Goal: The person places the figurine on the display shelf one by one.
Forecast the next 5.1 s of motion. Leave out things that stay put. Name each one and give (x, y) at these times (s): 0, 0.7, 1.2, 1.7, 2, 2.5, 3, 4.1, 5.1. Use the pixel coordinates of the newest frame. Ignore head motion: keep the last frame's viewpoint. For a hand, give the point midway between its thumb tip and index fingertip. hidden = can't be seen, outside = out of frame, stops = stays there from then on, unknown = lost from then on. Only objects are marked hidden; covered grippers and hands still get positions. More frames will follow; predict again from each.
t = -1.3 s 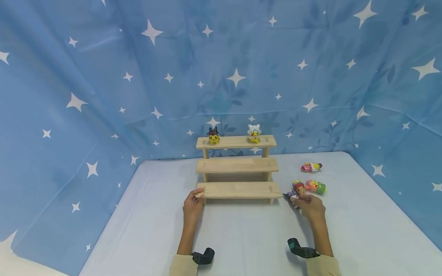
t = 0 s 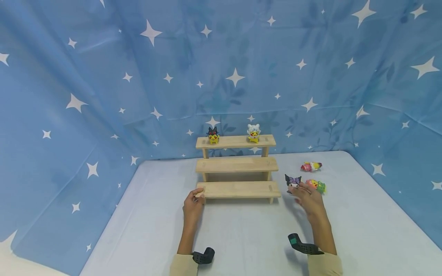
purple and black Kuromi figurine: (294, 184) (287, 174) (270, 167) (251, 162) (239, 161) (225, 160) (220, 160) (217, 158) (215, 158)
right hand: (298, 185) (291, 174) (273, 168) (254, 162) (243, 162) (229, 160) (224, 160) (221, 160) (218, 159)

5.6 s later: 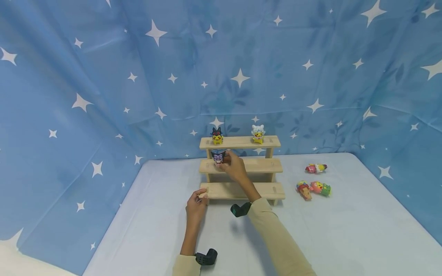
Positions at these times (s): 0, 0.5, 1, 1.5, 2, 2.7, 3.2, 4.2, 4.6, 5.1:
pink and green Pikachu figurine: (320, 189) (320, 189) (320, 189) (320, 189) (320, 189) (320, 189) (321, 187) (321, 189) (326, 188) (334, 187)
right hand: (223, 160) (222, 162) (227, 159) (259, 161) (320, 175) (329, 186) (329, 189) (325, 189) (331, 187) (337, 186)

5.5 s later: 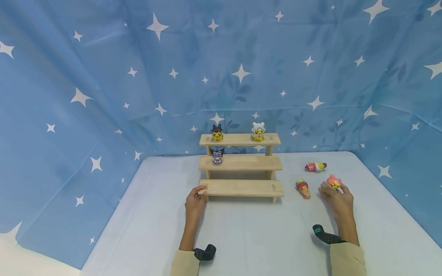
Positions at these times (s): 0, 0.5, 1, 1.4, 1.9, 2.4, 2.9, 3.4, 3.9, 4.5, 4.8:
pink and green Pikachu figurine: (334, 184) (326, 180) (315, 173) (297, 162) (281, 156) (271, 155) (262, 156) stops
right hand: (335, 183) (331, 178) (320, 171) (301, 162) (284, 155) (274, 154) (265, 157) stops

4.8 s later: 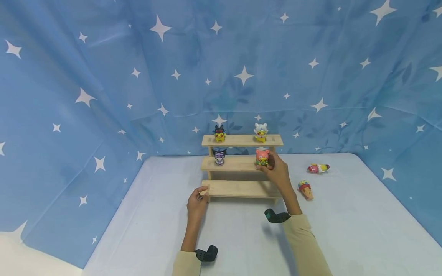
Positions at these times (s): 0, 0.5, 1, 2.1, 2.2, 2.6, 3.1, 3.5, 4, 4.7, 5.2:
right hand: (265, 159) (265, 159) (265, 159) (265, 159) (265, 159) (272, 160) (297, 167) (323, 183) (324, 190) (314, 191) (308, 190)

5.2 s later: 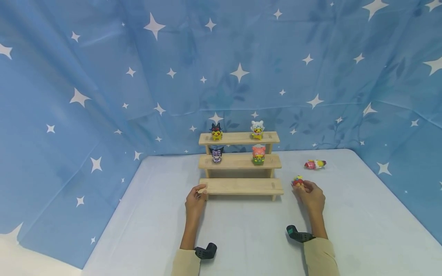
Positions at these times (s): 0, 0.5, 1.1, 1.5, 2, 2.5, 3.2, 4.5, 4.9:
red-suited green alien figurine: (299, 185) (299, 184) (301, 181) (305, 177) (302, 174) (292, 177) (270, 183) (239, 178) (230, 178)
right hand: (305, 186) (305, 185) (307, 180) (312, 175) (309, 174) (298, 177) (276, 185) (242, 179) (234, 181)

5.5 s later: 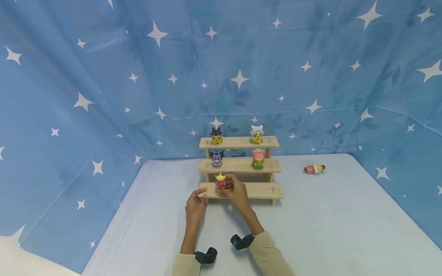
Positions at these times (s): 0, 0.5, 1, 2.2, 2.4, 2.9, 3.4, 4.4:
right hand: (225, 185) (222, 184) (221, 185) (222, 184) (222, 184) (221, 185) (225, 187) (289, 177)

